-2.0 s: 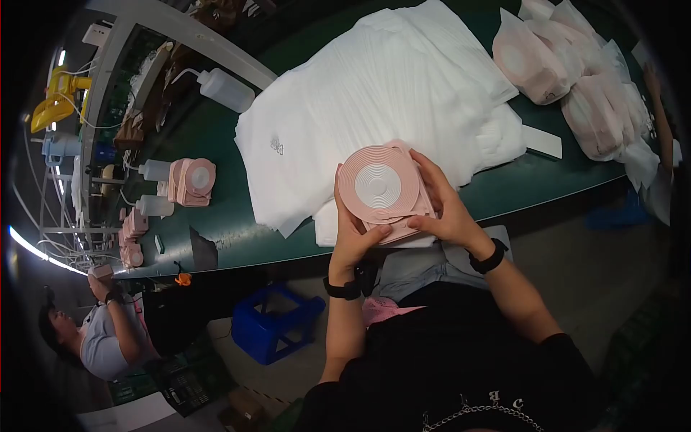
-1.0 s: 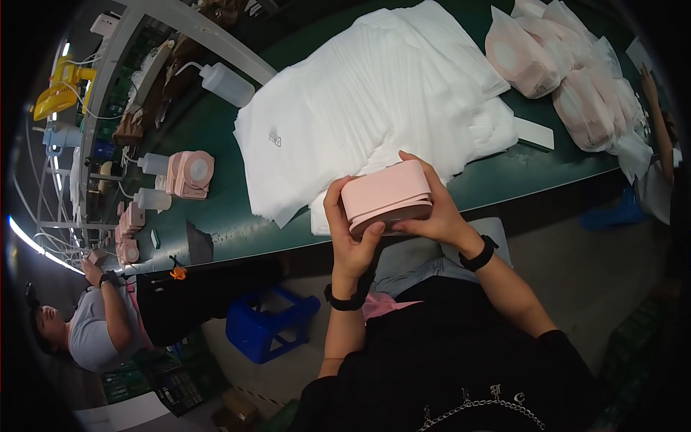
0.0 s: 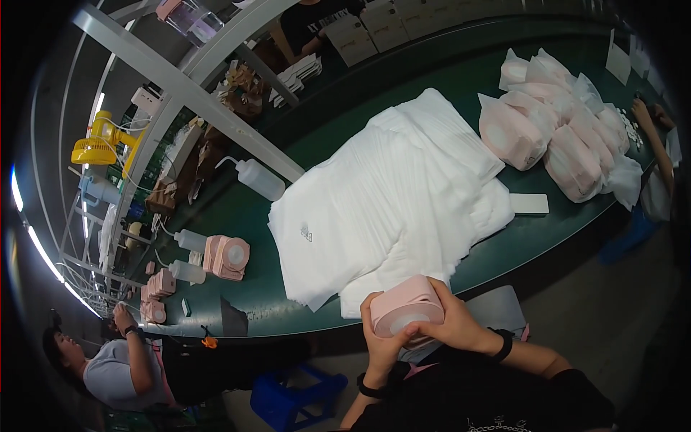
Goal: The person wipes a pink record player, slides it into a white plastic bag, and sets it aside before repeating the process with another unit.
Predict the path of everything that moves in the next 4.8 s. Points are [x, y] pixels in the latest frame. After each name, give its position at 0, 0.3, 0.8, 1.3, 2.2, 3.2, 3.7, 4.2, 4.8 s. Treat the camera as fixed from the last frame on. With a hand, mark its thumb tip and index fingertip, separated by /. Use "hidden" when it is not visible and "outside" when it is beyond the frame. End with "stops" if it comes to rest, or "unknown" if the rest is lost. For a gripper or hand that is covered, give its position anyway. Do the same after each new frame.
pink record player: [406, 308] [414, 309] [424, 316] [406, 303] [427, 298] hidden hidden hidden [451, 282]
white plastic bag: hidden hidden hidden hidden hidden [326, 236] [314, 242] [339, 240] [365, 256]
left hand: [417, 324]/[382, 293] [421, 330]/[388, 289] [437, 333]/[404, 297] [364, 313]/[371, 286] [368, 286]/[398, 261] [466, 277]/[476, 253] [357, 283]/[345, 260] [357, 279]/[354, 266] [414, 288]/[414, 281]
right hand: [413, 328]/[421, 281] [420, 332]/[426, 277] [429, 334]/[439, 286] [450, 353]/[434, 291] [448, 318]/[443, 275] unknown

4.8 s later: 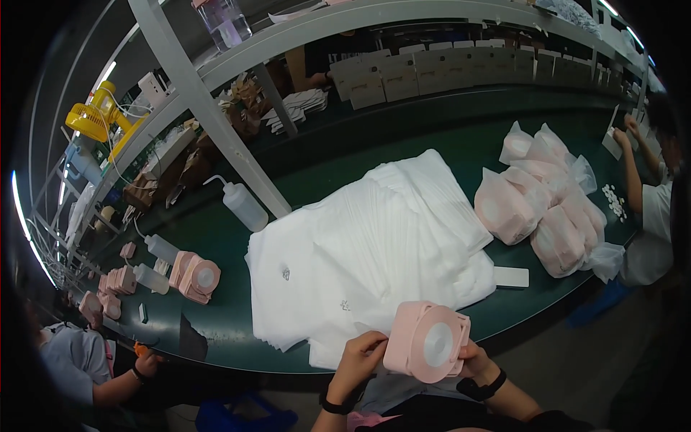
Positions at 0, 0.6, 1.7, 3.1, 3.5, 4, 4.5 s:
pink record player: [428, 341] [397, 349] [407, 319] [383, 326] [321, 351] [324, 375] [429, 403]
white plastic bag: [348, 308] [354, 315] [334, 346] [382, 323] [314, 350] [327, 375] [436, 409]
left hand: [390, 343]/[390, 336] [382, 358]/[377, 345] [287, 332]/[302, 320] [398, 369]/[402, 365] [247, 325]/[264, 322] [299, 368]/[315, 339] [398, 404]/[423, 379]
right hand: [456, 355]/[434, 326] [426, 355]/[408, 333] [437, 336]/[416, 316] [406, 348]/[407, 331] [359, 383]/[348, 378] [356, 369]/[348, 369] [445, 370]/[437, 357]

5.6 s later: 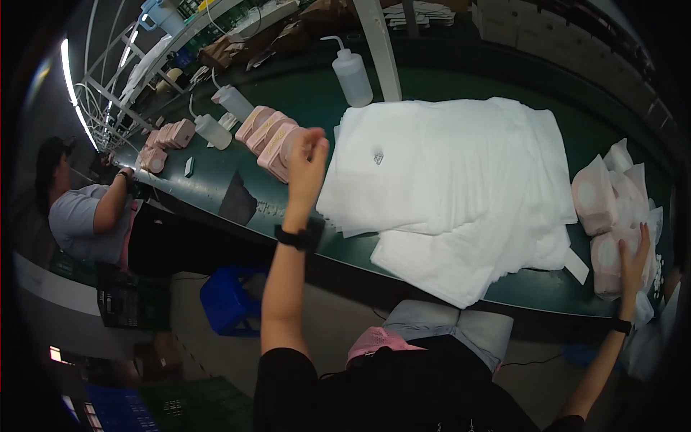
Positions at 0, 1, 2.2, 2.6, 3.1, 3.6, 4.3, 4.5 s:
pink record player: [287, 154] [331, 208] [442, 245] [460, 265] [467, 270] [491, 263] [534, 263] [530, 262]
white plastic bag: hidden hidden hidden hidden hidden [418, 192] [416, 190] [432, 206]
white and green buffing block: [575, 266] [573, 267] [528, 190] stops
left hand: [325, 143]/[322, 134] [333, 218]/[302, 197] [394, 229]/[411, 213] [446, 282]/[434, 229] [449, 284]/[441, 241] [429, 247]/[440, 227] [405, 233]/[406, 218] [424, 232]/[421, 222]
right hand: [630, 242]/[645, 225] [569, 277]/[580, 264] [448, 299]/[472, 251] [463, 308]/[480, 272] [467, 321]/[484, 281] [520, 293]/[500, 268] [560, 314]/[554, 272] [545, 311]/[547, 272]

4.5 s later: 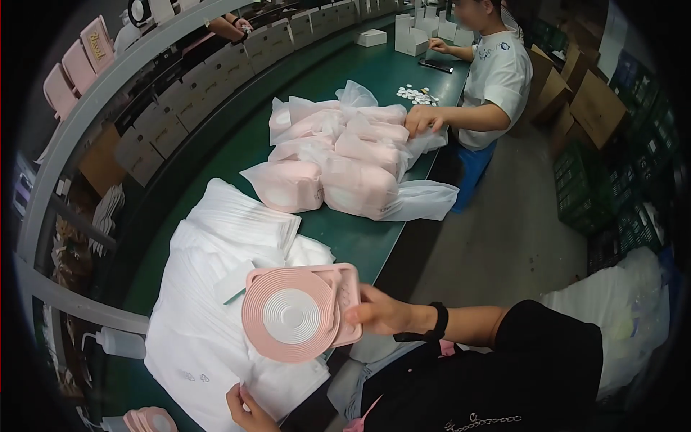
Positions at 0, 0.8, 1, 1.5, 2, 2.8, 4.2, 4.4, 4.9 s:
pink record player: [300, 311] [271, 325] [283, 361] [288, 363] [290, 365] [272, 424] [352, 390] [348, 372] [349, 215]
white plastic bag: [227, 373] [255, 382] [225, 365] [235, 371] [256, 355] [252, 426] [342, 390] [342, 374] [350, 220]
left hand: [247, 387]/[241, 382] [222, 395]/[225, 379] [223, 388]/[224, 378] [251, 383]/[247, 377] [277, 382]/[267, 375] outside [351, 410]/[329, 393] [351, 405]/[308, 382] [282, 400]/[263, 390]
right hand: [346, 322]/[317, 295] [307, 328]/[284, 314] [315, 331]/[292, 336] [320, 370]/[306, 352] [319, 364]/[298, 343] [321, 418]/[304, 416] [378, 390]/[335, 376] [386, 368]/[346, 340] [357, 175]/[348, 151]

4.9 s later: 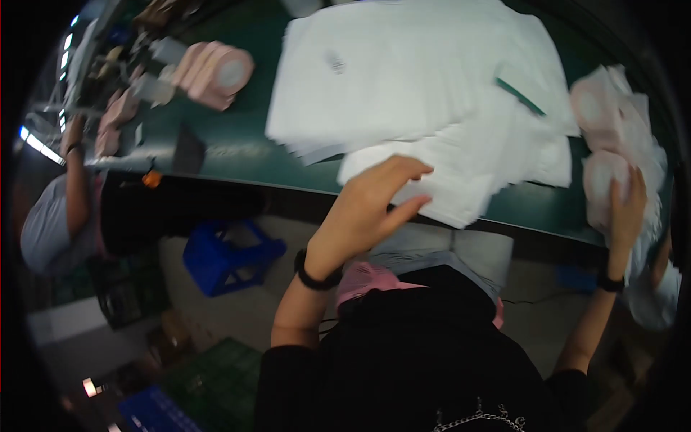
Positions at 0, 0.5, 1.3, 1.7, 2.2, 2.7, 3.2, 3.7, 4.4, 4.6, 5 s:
pink record player: [228, 76] [222, 79] [444, 187] [491, 210] [542, 206] [599, 219] [516, 196] [527, 231] [493, 196] [472, 197] [437, 250]
white plastic bag: hidden hidden hidden [398, 97] [398, 97] [379, 119] [408, 153] [470, 157] [453, 169] [441, 166] [410, 259]
left hand: [421, 196]/[423, 168] [224, 75]/[211, 55] [396, 191]/[383, 138] [468, 219]/[450, 164] [370, 156]/[355, 125] [400, 165]/[395, 150] [468, 194]/[468, 194] [402, 159]/[408, 153] [500, 277]/[503, 267] [505, 269]/[505, 261] [459, 221]/[462, 216]
right hand: [621, 182]/[635, 169] [614, 248]/[628, 240] [473, 273]/[509, 199] [537, 239]/[519, 196] [542, 227]/[522, 224] [607, 271]/[602, 208] [542, 222]/[508, 181] [561, 244]/[532, 214] [514, 224]/[507, 195] [508, 234]/[503, 199] [469, 260]/[465, 222]

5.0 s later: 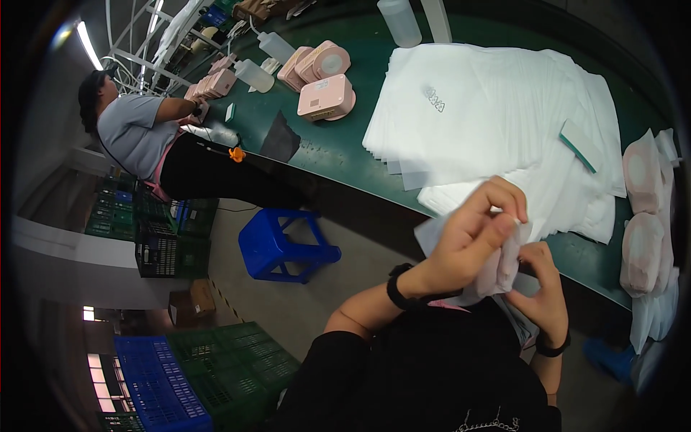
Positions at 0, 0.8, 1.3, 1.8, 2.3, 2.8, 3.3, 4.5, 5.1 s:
pink record player: [491, 270] [514, 304] [552, 256] [515, 298] [556, 258] [628, 239] [640, 238] [644, 251] [644, 251]
white plastic bag: [475, 259] [542, 328] [581, 263] [519, 297] [556, 257] [629, 239] [641, 238] [644, 251] [644, 251]
left hand: [516, 238]/[519, 236] [520, 284]/[528, 285] [512, 263]/[530, 214] [504, 305]/[526, 292] [541, 263]/[553, 242] [514, 278]/[528, 269] [492, 226]/[504, 220] unknown
right hand: [514, 290]/[518, 255] [564, 327]/[575, 317] [613, 290]/[615, 295] [520, 294]/[516, 272] [538, 297]/[562, 263] [626, 270]/[648, 265] [638, 256]/[663, 250] [578, 244]/[591, 234] [582, 251]/[590, 241]

